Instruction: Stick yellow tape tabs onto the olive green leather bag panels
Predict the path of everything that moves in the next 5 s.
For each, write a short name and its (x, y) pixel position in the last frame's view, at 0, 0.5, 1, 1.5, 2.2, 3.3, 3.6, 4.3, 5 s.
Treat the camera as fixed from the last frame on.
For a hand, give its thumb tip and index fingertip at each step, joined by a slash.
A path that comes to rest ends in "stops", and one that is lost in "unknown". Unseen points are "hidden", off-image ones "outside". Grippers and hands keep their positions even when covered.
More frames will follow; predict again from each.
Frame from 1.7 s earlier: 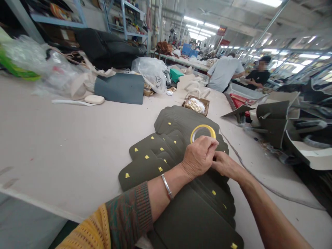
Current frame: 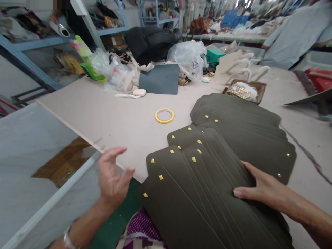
stack of taped olive leather panels: (210, 194) (207, 199) (178, 209) outside (240, 195) (240, 199) (238, 203) (226, 192) (221, 192)
left hand: (134, 167)/(120, 152) (168, 245)/(179, 215) (167, 244)/(184, 219) outside (212, 192)/(225, 172) (215, 191)/(243, 166) (208, 183)/(210, 136) (176, 169)/(167, 145) (166, 160)/(170, 146)
right hand: (235, 186)/(232, 163) (232, 190)/(220, 160) outside/(187, 209) (256, 246)/(224, 172) outside (250, 219)/(286, 195) (230, 190)/(238, 161) (229, 189)/(239, 162) (229, 191)/(237, 164)

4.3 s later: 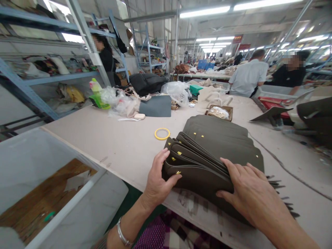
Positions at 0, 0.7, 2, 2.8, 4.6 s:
stack of taped olive leather panels: (213, 176) (211, 177) (211, 180) (216, 182) (216, 191)
left hand: (178, 172)/(169, 153) (169, 166)/(171, 154) (174, 160)/(175, 143) (209, 186)/(222, 161) (194, 193)/(202, 165)

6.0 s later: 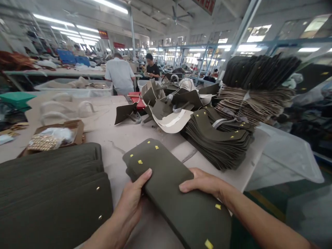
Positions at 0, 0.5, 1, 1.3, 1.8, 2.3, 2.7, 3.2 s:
stack of taped olive leather panels: (174, 190) (186, 173) (189, 164) (188, 166) (188, 164) (191, 168) (201, 168) (198, 166)
right hand: (183, 193)/(175, 183) (191, 152)/(189, 154) (209, 179)/(204, 169) (217, 182)/(220, 173) (225, 184)/(228, 181) (225, 178)/(228, 180) (220, 186)/(236, 179) (214, 182)/(231, 173)

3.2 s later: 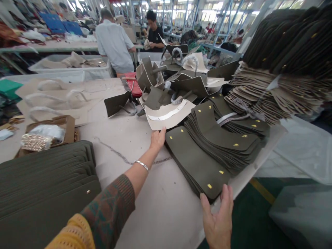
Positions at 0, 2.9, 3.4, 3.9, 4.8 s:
stack of taped olive leather panels: (196, 161) (186, 139) stops
fanned stack of olive leather panels: (44, 190) (44, 190) (92, 175) (104, 171) (107, 181)
left hand: (165, 129)/(164, 125) outside outside outside outside
right hand: (205, 196)/(227, 186) (165, 225)/(165, 204) (26, 197)/(45, 173) outside/(18, 164) outside/(22, 180)

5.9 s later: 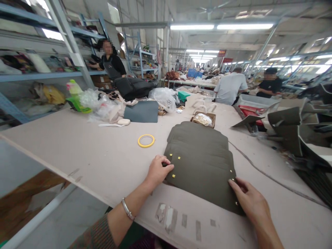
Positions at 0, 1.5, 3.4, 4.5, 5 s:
fanned stack of olive leather panels: (200, 159) (209, 168) (199, 159) stops
left hand: (171, 166)/(170, 166) (172, 164)/(168, 160) (170, 160)/(167, 155) (145, 152)/(146, 146) (151, 145)/(151, 145)

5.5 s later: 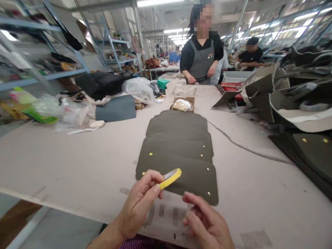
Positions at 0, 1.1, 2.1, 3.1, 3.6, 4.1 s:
yellow tape roll: (168, 180) (174, 184) (184, 179) (179, 172) (180, 171) (178, 179)
single olive leather panel: (176, 174) (176, 174) (176, 174) (171, 173) (172, 174) (169, 179)
left hand: (159, 185)/(164, 185) (181, 201)/(184, 196) (200, 192)/(199, 198) (188, 187)/(189, 189) (188, 187)/(188, 189) (188, 191)/(191, 171)
right hand: (191, 213)/(184, 198) (190, 201)/(184, 191) (205, 186)/(206, 194) (213, 192)/(215, 185) (209, 192)/(207, 195) (204, 195)/(198, 186)

